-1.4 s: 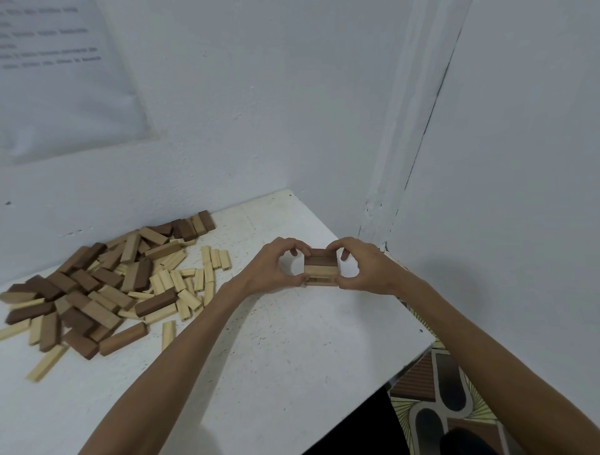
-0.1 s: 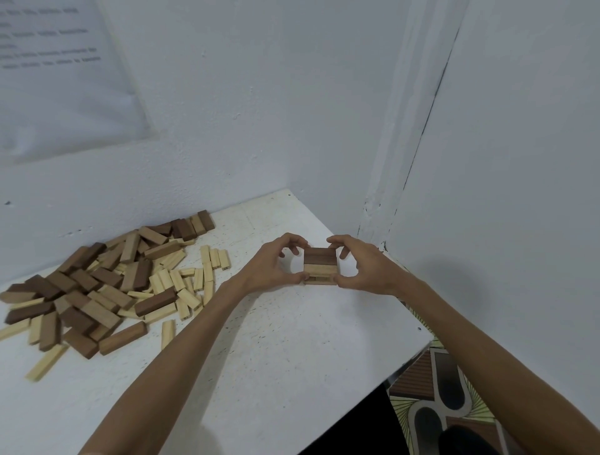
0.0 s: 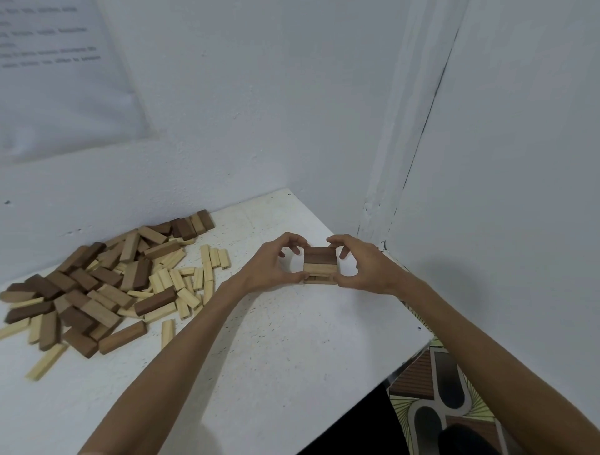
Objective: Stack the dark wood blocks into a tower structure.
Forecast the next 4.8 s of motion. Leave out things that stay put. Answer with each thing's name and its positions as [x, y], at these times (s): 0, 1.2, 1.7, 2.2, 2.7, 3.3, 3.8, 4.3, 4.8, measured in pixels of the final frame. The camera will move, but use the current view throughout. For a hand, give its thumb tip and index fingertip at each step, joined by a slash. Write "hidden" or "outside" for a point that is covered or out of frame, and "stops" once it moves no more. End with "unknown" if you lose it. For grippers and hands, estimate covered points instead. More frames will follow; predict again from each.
dark brown wood block: hidden hidden hidden hidden hidden [176, 231] [192, 275] [213, 343] [217, 343]
light tan wood block: [198, 223] [198, 223] [198, 223] [198, 223] [195, 223] [205, 224] [216, 257] [240, 323] [235, 334]
dark brown wood block: [206, 220] [206, 220] [206, 220] [202, 218] [202, 221] [208, 217] [219, 249] [243, 314] [245, 326]
left hand: [307, 275]/[305, 244] [236, 269]/[237, 253] [182, 258]/[184, 246] [191, 238]/[183, 223] [189, 237]/[181, 224] [186, 241]/[183, 232] [197, 285]/[192, 267] [219, 359]/[216, 330] [227, 357]/[219, 328]
right hand: [333, 278]/[329, 242] [270, 264]/[265, 244] [218, 254]/[217, 237] [205, 232]/[202, 222] [197, 233]/[204, 226] [209, 231]/[210, 222] [219, 265]/[218, 254] [247, 335]/[238, 318] [253, 347]/[226, 308]

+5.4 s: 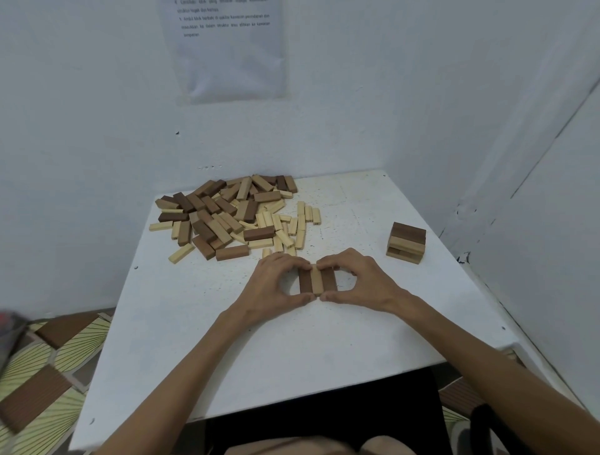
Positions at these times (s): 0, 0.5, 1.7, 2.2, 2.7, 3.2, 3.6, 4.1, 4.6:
dark brown wood block: [305, 281] [327, 263] [398, 229] stops
light tan wood block: [317, 280] [339, 264] [410, 230] stops
dark brown wood block: [328, 279] [351, 265] [423, 232] stops
left hand: [315, 295]/[310, 266] [337, 280]/[336, 252] [404, 242]/[407, 217] [405, 243]/[407, 218] [398, 255]/[401, 213] [396, 255]/[398, 214] [400, 257]/[399, 214] [405, 247]/[406, 210] [404, 247]/[404, 211]
right hand: [321, 296]/[317, 264] [344, 279]/[343, 254] [411, 246]/[416, 217] [411, 247]/[416, 219] [411, 255]/[420, 217] [412, 258]/[422, 222] [412, 256]/[422, 218] [417, 249]/[427, 216] [415, 249]/[425, 216]

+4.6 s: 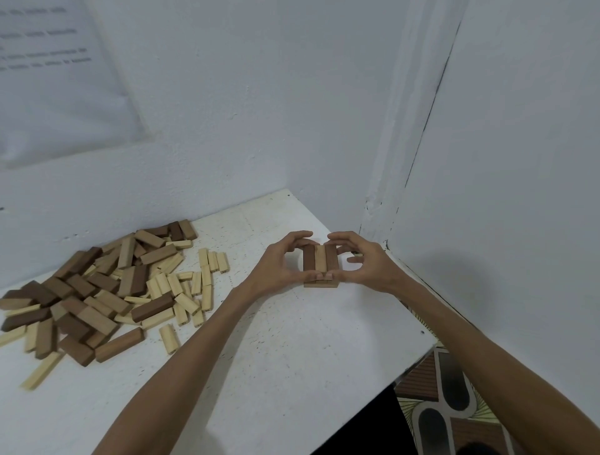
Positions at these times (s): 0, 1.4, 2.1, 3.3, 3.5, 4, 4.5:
dark brown wood block: [175, 231] [175, 231] [175, 231] [185, 230] [190, 233] [211, 285] [233, 369]
tan wood block: [187, 229] [187, 229] [187, 229] [191, 223] [198, 226] [219, 278] [234, 353]
medium brown wood block: [158, 254] [158, 254] [158, 254] [159, 248] [161, 249] [168, 295] [202, 353]
left hand: [319, 275]/[310, 236] [189, 290]/[187, 271] [152, 275]/[155, 263] [157, 257]/[160, 250] [157, 256]/[161, 247] [166, 303]/[169, 292] [197, 364]/[200, 354]
right hand: [329, 276]/[330, 238] [227, 277]/[222, 255] [183, 259]/[185, 245] [189, 238]/[189, 225] [194, 241]/[194, 228] [220, 294]/[208, 281] [245, 377]/[225, 346]

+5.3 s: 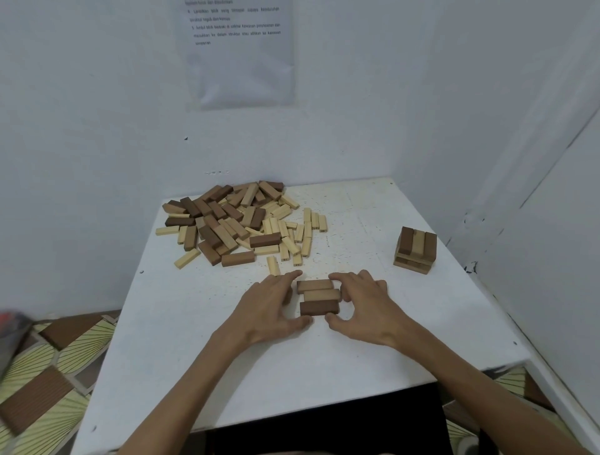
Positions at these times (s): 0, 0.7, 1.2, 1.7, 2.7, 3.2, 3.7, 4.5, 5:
dark brown wood block: [319, 308] [321, 306] [321, 306] [320, 306] [391, 241] [419, 239] [420, 245] stops
tan wood block: [322, 296] [320, 294] [320, 294] [319, 295] [391, 232] [420, 230] [422, 236] stops
medium brown wood block: [315, 285] [319, 285] [318, 284] [319, 284] [393, 223] [421, 223] [423, 228] stops
left hand: [312, 314]/[301, 267] [315, 315]/[311, 278] [316, 319]/[307, 264] [308, 315]/[311, 280] [379, 245]/[384, 225] [404, 243]/[413, 222] [409, 246]/[415, 226] [408, 247]/[415, 223] [404, 247]/[411, 222]
right hand: [328, 311]/[329, 274] [329, 307]/[325, 273] [328, 313]/[327, 262] [334, 312]/[328, 277] [403, 250]/[401, 227] [430, 250]/[429, 227] [432, 255]/[431, 233] [432, 256]/[432, 230] [431, 255]/[433, 223]

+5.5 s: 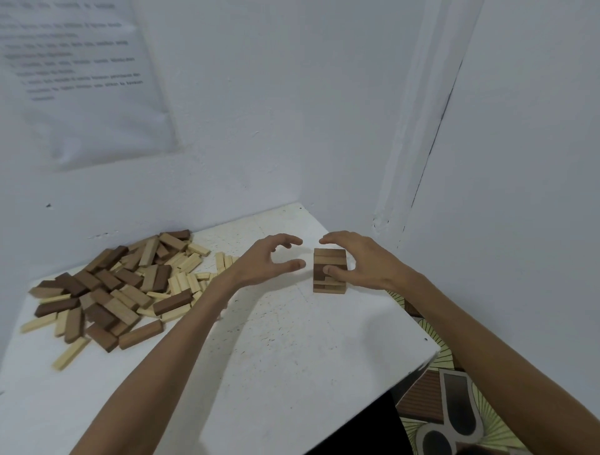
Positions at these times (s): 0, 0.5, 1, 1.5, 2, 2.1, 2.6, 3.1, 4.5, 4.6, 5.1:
dark brown wood block: [172, 302] [172, 302] [172, 302] [170, 304] [175, 306] [174, 306] [174, 307] [187, 324] [220, 369] stops
reddish brown wood block: [141, 334] [141, 334] [141, 334] [139, 335] [86, 315] [82, 316] [88, 322] [120, 342] [186, 377] [187, 378] [185, 383]
dark brown wood block: [100, 316] [100, 316] [100, 316] [100, 316] [99, 314] [99, 314] [98, 312] [134, 326] [207, 375] stops
left hand: [304, 261]/[302, 243] [238, 286]/[235, 268] [170, 327]/[169, 309] [139, 344]/[146, 331] [91, 320]/[97, 309] [94, 318]/[97, 309] [113, 325]/[96, 311] [151, 350]/[135, 329] [194, 389]/[193, 383] [189, 389]/[194, 383] [197, 400]/[187, 347]
right hand: [326, 267]/[322, 240] [270, 282]/[262, 256] [214, 314]/[203, 292] [182, 307]/[170, 301] [187, 302]/[174, 299] [186, 303]/[175, 299] [186, 303]/[174, 299] [201, 326]/[188, 321] [228, 374]/[217, 366] [220, 392]/[215, 362] [210, 401]/[204, 352]

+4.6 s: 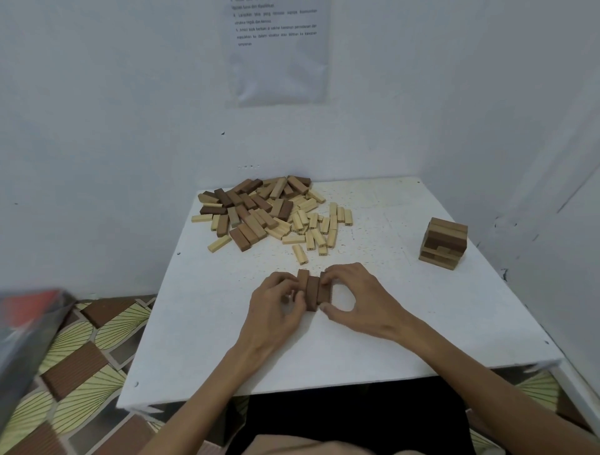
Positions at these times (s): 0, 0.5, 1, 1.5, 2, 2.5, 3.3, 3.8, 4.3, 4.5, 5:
dark brown wood block: [324, 289] [324, 289] [322, 290] [338, 277] [393, 236] [450, 221] [467, 226] [466, 227] stops
reddish brown wood block: [302, 283] [299, 287] [298, 290] [313, 276] [368, 233] [423, 217] [441, 220] [440, 221] stops
dark brown wood block: [312, 293] [311, 289] [310, 292] [325, 279] [379, 237] [435, 221] [452, 224] [451, 225] [452, 226] [451, 226] [449, 230]
left hand: [300, 293]/[303, 291] [303, 305]/[303, 263] [309, 307]/[309, 273] [322, 291]/[323, 266] [370, 250]/[376, 227] [424, 237]/[429, 200] [441, 240]/[447, 205] [440, 240]/[445, 207] [442, 240]/[446, 207] [441, 241]/[445, 208] [431, 243]/[435, 206]
right hand: [323, 305]/[323, 282] [314, 308]/[315, 272] [313, 308]/[312, 277] [329, 292]/[328, 265] [382, 248]/[382, 225] [435, 238]/[444, 201] [452, 240]/[461, 208] [450, 242]/[458, 211] [451, 241]/[458, 212] [451, 242]/[459, 211] [453, 249]/[464, 210]

